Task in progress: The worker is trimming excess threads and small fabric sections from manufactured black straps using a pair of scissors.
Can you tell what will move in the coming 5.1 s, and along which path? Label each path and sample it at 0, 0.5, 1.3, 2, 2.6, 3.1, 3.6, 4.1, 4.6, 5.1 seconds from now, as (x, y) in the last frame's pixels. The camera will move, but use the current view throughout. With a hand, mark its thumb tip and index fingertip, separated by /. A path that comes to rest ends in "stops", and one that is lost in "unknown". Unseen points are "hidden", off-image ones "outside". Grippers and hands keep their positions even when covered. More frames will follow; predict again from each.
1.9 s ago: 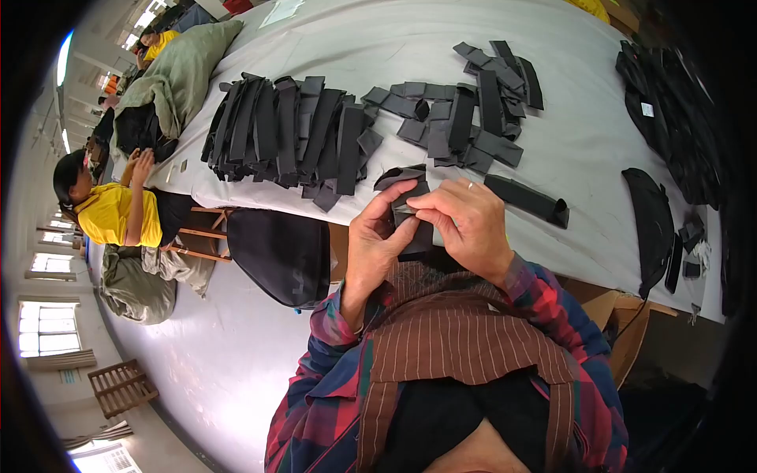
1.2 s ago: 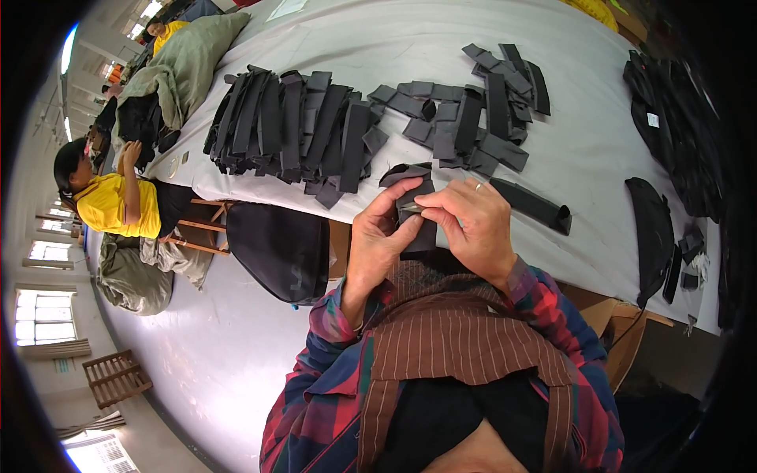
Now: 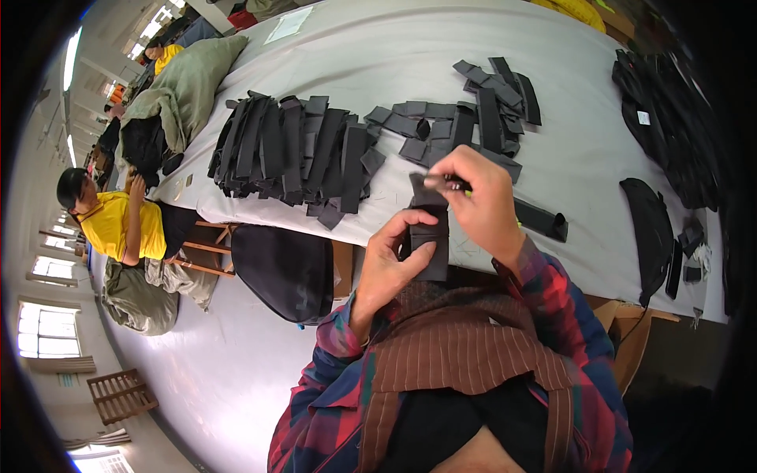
thread snips with yellow-green cord: (452, 184) (466, 153) (463, 236) (464, 234) (464, 232) (627, 404) (464, 201) (437, 208) stops
black fabric strap: (429, 228) (435, 200) (424, 214) (348, 233) (378, 214) (381, 224) (395, 227) (402, 229) (407, 232) (409, 231)
left hand: (432, 249)/(433, 220) (427, 236)/(428, 198) (413, 205)/(417, 211) (331, 226)/(334, 221) (362, 218)/(368, 205) (354, 212)/(361, 229) (373, 205)/(381, 219) (390, 209)/(389, 227) (396, 212)/(395, 230) (398, 210)/(398, 227)
right hand: (437, 184)/(442, 174) (443, 150)/(448, 156) (447, 225)/(433, 220) (395, 308)/(396, 314) (451, 225)/(446, 233) (634, 390)/outside (449, 205)/(447, 173) (446, 217)/(442, 198) (451, 215)/(443, 205) (450, 212)/(442, 204)

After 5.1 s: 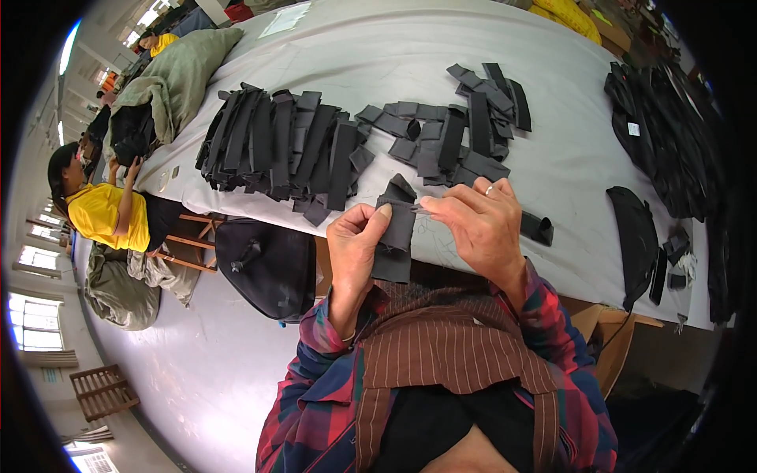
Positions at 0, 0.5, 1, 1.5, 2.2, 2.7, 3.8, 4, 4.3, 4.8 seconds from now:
thread snips with yellow-green cord: (422, 209) (422, 210) (423, 209) (423, 208) (418, 209) (416, 211) (446, 198) (440, 214) (429, 216) (451, 210)
black fabric strap: (396, 229) (395, 228) (395, 228) (396, 228) (392, 228) (393, 230) (396, 219) (389, 206) (387, 202) (382, 195)
left hand: (387, 208)/(386, 226) (387, 205)/(385, 225) (387, 207)/(387, 222) (387, 207)/(386, 222) (383, 207)/(384, 223) (384, 208)/(383, 226) (395, 218)/(387, 203) (390, 222)/(375, 214) stops

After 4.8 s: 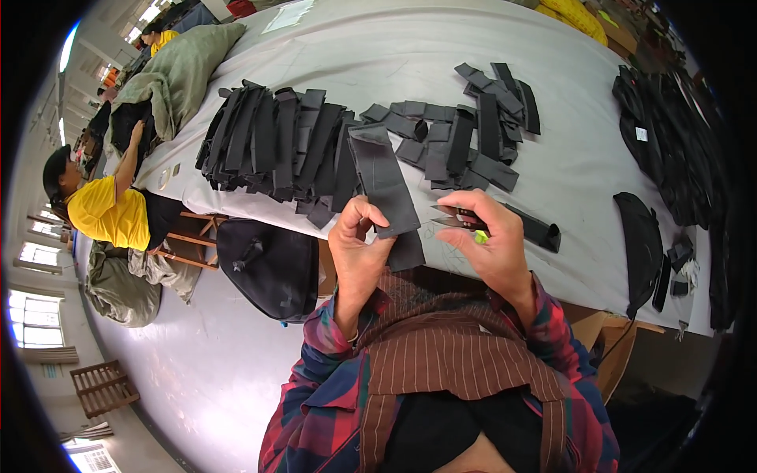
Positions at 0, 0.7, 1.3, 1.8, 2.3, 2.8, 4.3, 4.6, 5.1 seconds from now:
thread snips with yellow-green cord: (461, 219) (474, 232) (425, 228) (424, 230) (454, 221) (432, 262) (419, 219) (458, 200) (448, 211)
black fabric strap: (390, 201) (398, 204) (398, 202) (401, 204) (413, 214) (397, 215) (415, 208) (418, 199) (417, 216)
left hand: (400, 226)/(384, 225) (408, 226)/(394, 227) (406, 225)/(392, 223) (409, 227)/(394, 227) (416, 234)/(397, 220) (399, 231)/(397, 212) (419, 242)/(420, 225) (428, 246)/(428, 226) (418, 225)/(405, 187)
right hand: (448, 227)/(445, 210) (443, 239)/(450, 231) (426, 235)/(435, 223) (426, 237)/(435, 225) (428, 234)/(431, 220) (431, 252)/(425, 248) (430, 223)/(430, 210) (434, 208)/(439, 173) (421, 236)/(423, 188)

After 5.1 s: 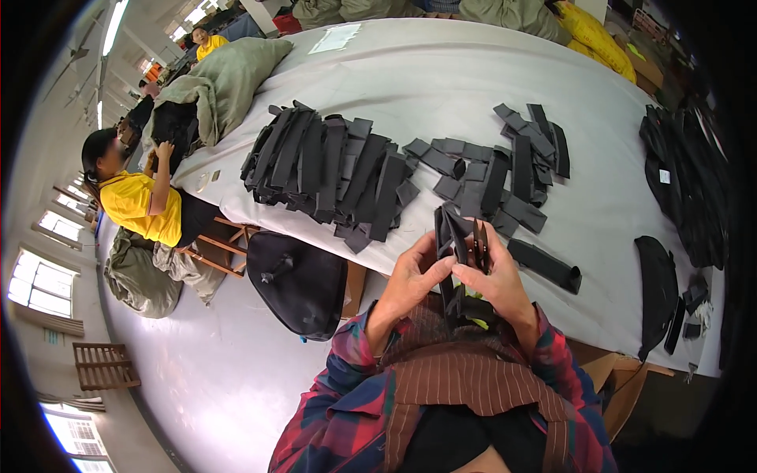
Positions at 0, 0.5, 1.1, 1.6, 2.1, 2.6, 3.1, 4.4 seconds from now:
thread snips with yellow-green cord: (480, 248) (473, 249) (484, 272) (472, 277) (469, 277) (464, 273) (460, 272) (510, 269)
black fabric strap: (452, 251) (438, 247) (446, 253) (448, 262) (447, 261) (445, 260) (442, 261) (412, 290)
left hand: (452, 259)/(443, 222) (450, 258)/(449, 242) (454, 254)/(453, 239) (452, 263)/(454, 248) (450, 264)/(453, 249) (447, 264)/(451, 249) (446, 264)/(450, 249) (417, 277)/(426, 266)
right hand: (454, 270)/(460, 225) (463, 255)/(460, 238) (483, 277)/(486, 266) (475, 279)/(477, 274) (472, 281)/(473, 276) (470, 276)/(468, 272) (465, 278)/(460, 273) (499, 276)/(496, 265)

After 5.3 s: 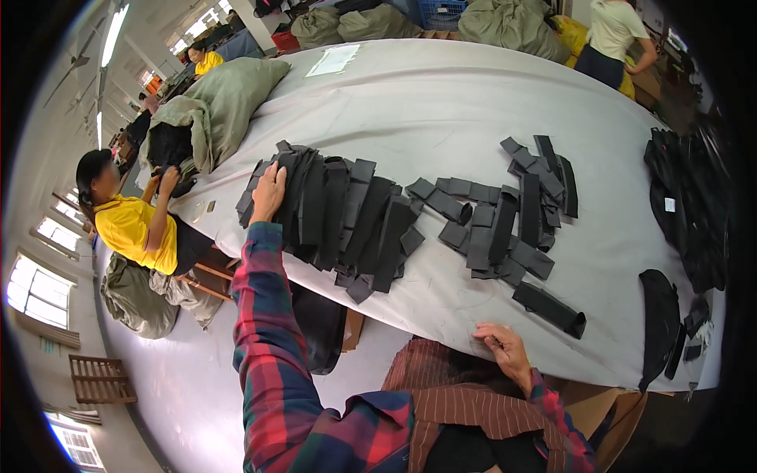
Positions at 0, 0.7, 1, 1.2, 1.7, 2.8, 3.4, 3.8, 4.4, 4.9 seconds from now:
thread snips with yellow-green cord: (494, 341) (541, 321) (542, 316) (551, 311) (600, 296) (512, 299) (522, 289) (507, 297) (509, 289) (568, 272)
black fabric strap: (549, 309) (541, 305) (542, 303) (545, 291) (576, 286) (479, 307) (487, 316) (486, 319) (484, 321) (519, 312)
left hand: (278, 169)/(270, 161) outside/(400, 441) unknown
right hand: (485, 341)/(478, 335) (549, 326)/(551, 301) (547, 318)/(549, 298) (549, 308)/(560, 291) (585, 287)/(577, 272) (513, 309)/(514, 294) (525, 299)/(526, 289) (511, 302)/(513, 292) (512, 297)/(513, 290) (546, 270)/(548, 257)

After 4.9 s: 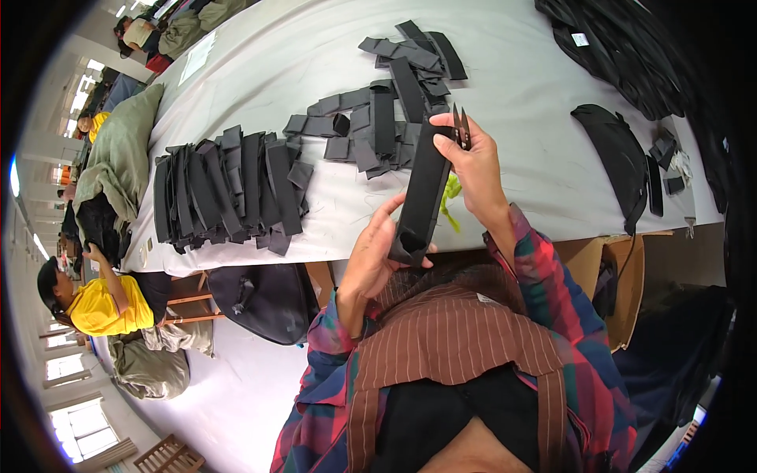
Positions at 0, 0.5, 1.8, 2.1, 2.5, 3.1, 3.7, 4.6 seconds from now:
thread snips with yellow-green cord: (461, 130) (417, 199) (431, 195) (429, 204) (437, 214) (438, 203) (457, 192) (429, 150)
black fabric strap: (425, 193) (389, 179) (390, 183) (394, 180) (404, 192) (404, 208) (418, 218) (397, 201)
left hand: (404, 223)/(411, 200) (395, 246)/(398, 194) (394, 257)/(399, 197) (407, 242)/(405, 198) (408, 247)/(414, 203) (407, 229)/(418, 210) (415, 248)/(410, 223) (396, 235)/(397, 211)
right hand: (434, 139)/(430, 125) (420, 205)/(419, 191) (437, 200)/(435, 189) (428, 212)/(422, 184) (420, 217)/(405, 194) (417, 198)/(418, 190) (429, 189)/(430, 182) (408, 151)/(409, 157)

